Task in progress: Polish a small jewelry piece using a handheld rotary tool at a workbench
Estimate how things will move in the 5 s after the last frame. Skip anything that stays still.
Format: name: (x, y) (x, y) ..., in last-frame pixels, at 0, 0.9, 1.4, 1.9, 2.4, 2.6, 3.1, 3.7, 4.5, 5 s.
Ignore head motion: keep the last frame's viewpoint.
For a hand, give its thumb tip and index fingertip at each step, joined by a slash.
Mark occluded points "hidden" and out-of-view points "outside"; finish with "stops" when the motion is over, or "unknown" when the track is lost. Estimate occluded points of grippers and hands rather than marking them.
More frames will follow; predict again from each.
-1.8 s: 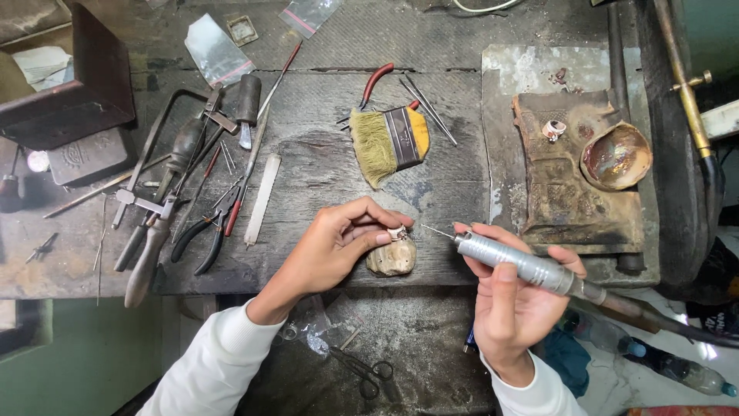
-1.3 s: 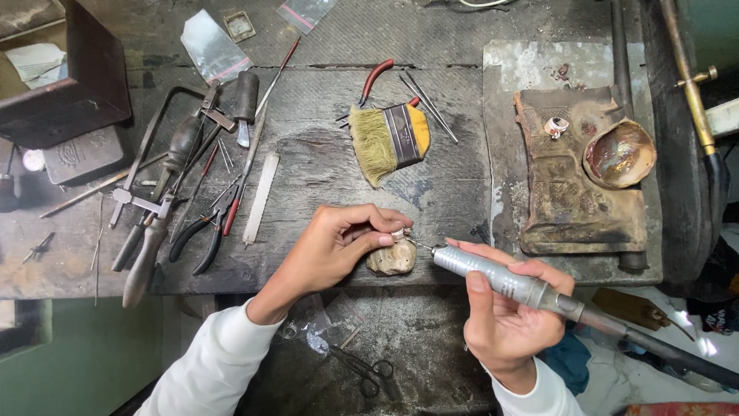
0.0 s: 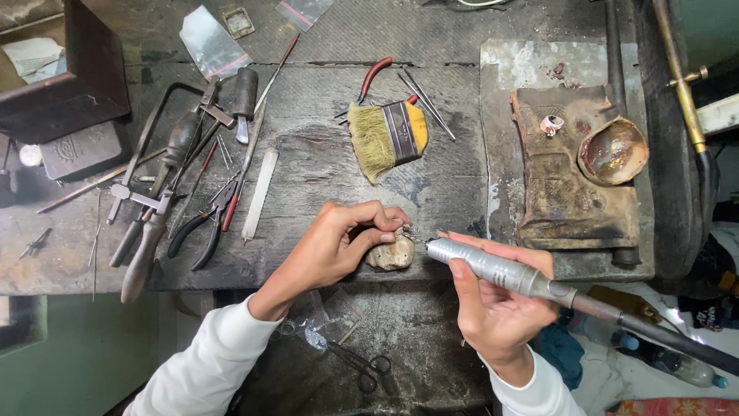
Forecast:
silver rotary tool handpiece: (497, 270) (496, 269) (498, 271) (515, 278) (512, 277) (509, 274) (505, 274) (500, 275) (487, 257) (488, 255)
small silver ring: (402, 231) (403, 230) (403, 231) (402, 229) (393, 222) (391, 222) (391, 221) (397, 230) (405, 231) (404, 231)
left hand: (393, 230)/(382, 239) (395, 232)/(385, 239) (395, 232)/(383, 237) (394, 229)/(379, 233) (389, 233)/(392, 205) (391, 233)/(390, 203) (389, 234)/(388, 203) (391, 230)/(402, 223) (392, 227)/(381, 236) (391, 228)/(378, 235)
right hand: (455, 262)/(491, 253) (452, 261)/(482, 249) (456, 262)/(485, 252) (475, 267)/(531, 270) (479, 271)/(527, 275) (477, 269)/(525, 273) (474, 267)/(521, 272) (470, 267)/(515, 270) (445, 254)/(493, 244) (443, 251)/(491, 242)

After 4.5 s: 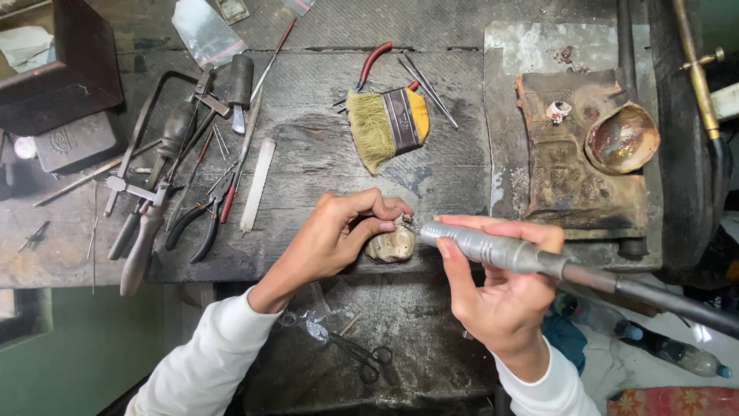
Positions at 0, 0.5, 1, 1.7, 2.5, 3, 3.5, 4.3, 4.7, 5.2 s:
silver rotary tool handpiece: (488, 248) (490, 247) (519, 266) (520, 273) (503, 279) (488, 298) (517, 274) (528, 265) (533, 265) (539, 264)
small silver ring: (404, 222) (404, 222) (401, 219) (394, 215) (366, 211) (366, 211) (366, 211) (403, 219) (364, 126) hidden
white wax candle: (257, 185) (257, 185) (257, 185) (257, 185) (259, 182) (369, 247) (286, 190) stops
yellow wide paintbrush: (387, 124) (387, 124) (387, 124) (387, 124) (387, 124) (387, 124) (387, 124) (387, 124) (387, 124) (326, 84)
left hand: (391, 218)/(380, 228) (390, 219)/(377, 227) (391, 220)/(380, 226) (387, 220)/(386, 201) (262, 197)/(248, 187) (365, 271)/(365, 266) (348, 219)/(351, 190) (400, 227)/(396, 224) (407, 139)/(362, 133) (341, 100)/(300, 87)
right hand: (445, 246)/(495, 234) (443, 243)/(493, 233) (476, 252)/(529, 249) (482, 257)/(535, 261) (468, 268)/(514, 269) (453, 298)/(500, 291) (488, 268)/(533, 270) (498, 252)/(548, 254) (505, 252)/(553, 255) (510, 254)/(558, 261)

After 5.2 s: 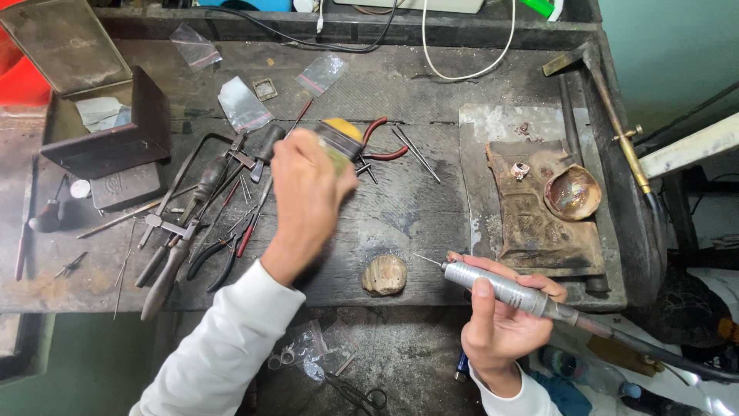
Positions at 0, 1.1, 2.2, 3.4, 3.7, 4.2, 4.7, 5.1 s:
silver rotary tool handpiece: (506, 290) (493, 296) (486, 299) (466, 304) (466, 303) (466, 301) stops
yellow wide paintbrush: (334, 148) (310, 146) stops
left hand: (345, 161)/(314, 150) (391, 260)/(400, 254) (387, 258)/(404, 254) (387, 260)/(384, 264) stops
right hand: (482, 282)/(521, 288) (465, 287)/(505, 289) (463, 296)/(502, 298) (434, 293)/(469, 293) (431, 291)/(458, 284) (429, 291)/(455, 282) stops

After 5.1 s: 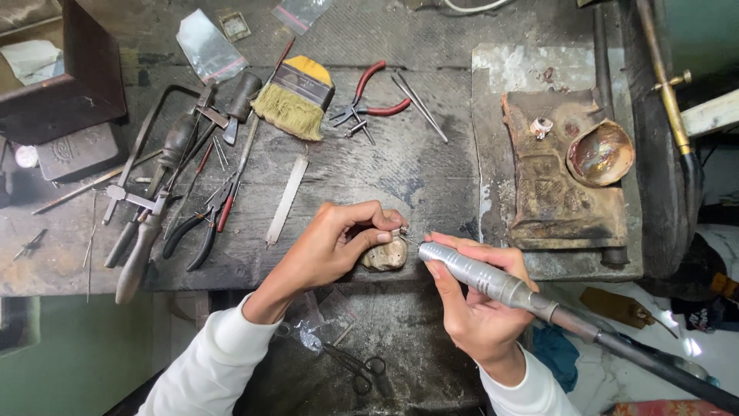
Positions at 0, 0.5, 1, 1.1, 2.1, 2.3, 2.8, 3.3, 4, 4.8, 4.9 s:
silver rotary tool handpiece: (483, 277) (536, 288) (529, 281) (528, 281) (518, 275) (516, 273) (494, 276) (489, 273) (481, 274) (522, 288) (518, 286)
small silver ring: (398, 231) (397, 230) (391, 225) (391, 225) (380, 211) (382, 212) (397, 231) (398, 232) (398, 232) (389, 224) (388, 223)
left hand: (390, 233)/(381, 239) (389, 230)/(400, 226) (387, 233)/(385, 211) (386, 234)/(385, 209) (371, 214)/(385, 201) (375, 218)/(386, 200) (388, 230)/(386, 235) (388, 231)/(375, 240) (387, 232)/(377, 237) (385, 233)/(384, 212) (385, 235)/(384, 210)
right hand: (433, 264)/(462, 255) (494, 272)/(558, 286) (491, 267)/(549, 278) (488, 268)/(546, 277) (483, 264)/(537, 270) (481, 264)/(536, 267) (470, 270)/(510, 272) (459, 265)/(503, 266) (441, 264)/(475, 254) (488, 272)/(530, 275) (484, 272)/(527, 272)

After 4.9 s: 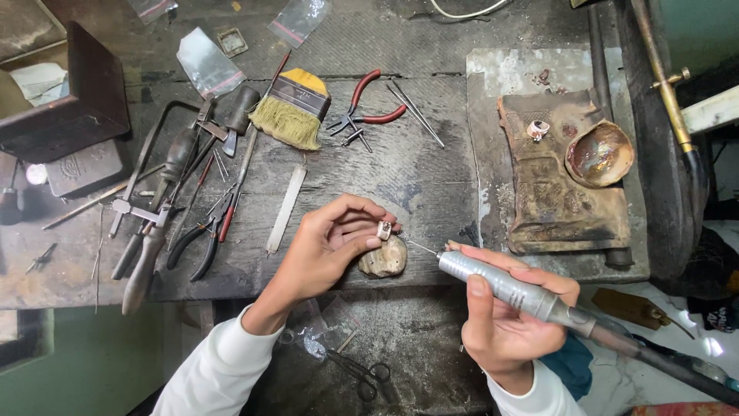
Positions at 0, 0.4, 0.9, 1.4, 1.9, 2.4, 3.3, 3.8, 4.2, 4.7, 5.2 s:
silver rotary tool handpiece: (512, 291) (497, 287) (487, 284) (478, 277) (476, 280) (515, 277) (494, 260) (492, 260) stops
small silver ring: (385, 230) (383, 231) (392, 237) (395, 237) (394, 240) (386, 231) (375, 221) (374, 221) (370, 216) (374, 220) (375, 220)
left hand: (381, 242)/(380, 217) (382, 245)/(381, 220) (386, 242)/(389, 235) (386, 241)/(374, 252) (388, 244)/(372, 251) (385, 243)/(387, 220) (370, 225)/(376, 212) (370, 223)/(373, 217) (364, 217)/(370, 212) (374, 229)/(381, 213) (376, 237)/(372, 195)
right hand: (478, 277)/(520, 277) (464, 275)/(506, 275) (455, 273)/(497, 274) (435, 270)/(478, 264) (431, 270)/(471, 263) (486, 265)/(525, 264) (471, 252)/(505, 250) (468, 251)/(503, 249) stops

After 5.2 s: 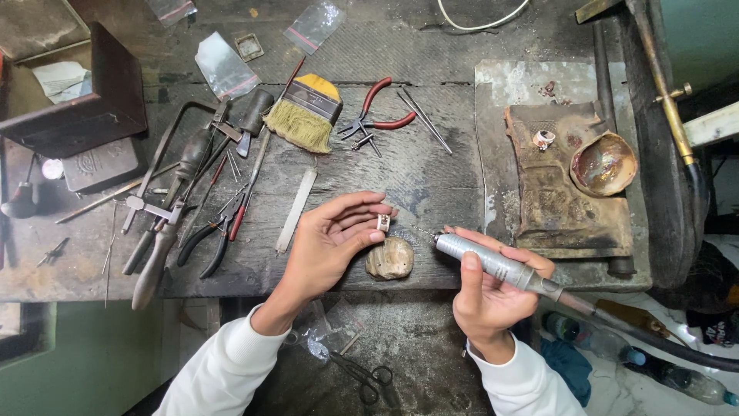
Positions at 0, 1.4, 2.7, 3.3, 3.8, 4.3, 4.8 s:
silver rotary tool handpiece: (494, 265) (495, 281) (488, 288) stops
small silver ring: (383, 222) (402, 238) stops
left hand: (384, 238)/(381, 197) (394, 239)/(393, 244) (394, 241)/(388, 247) stops
right hand: (472, 255)/(504, 254) (459, 273)/(509, 274) (457, 280)/(503, 283) (455, 278)/(504, 281) (450, 274)/(497, 273) (441, 276)/(471, 265) (438, 275)/(465, 264)

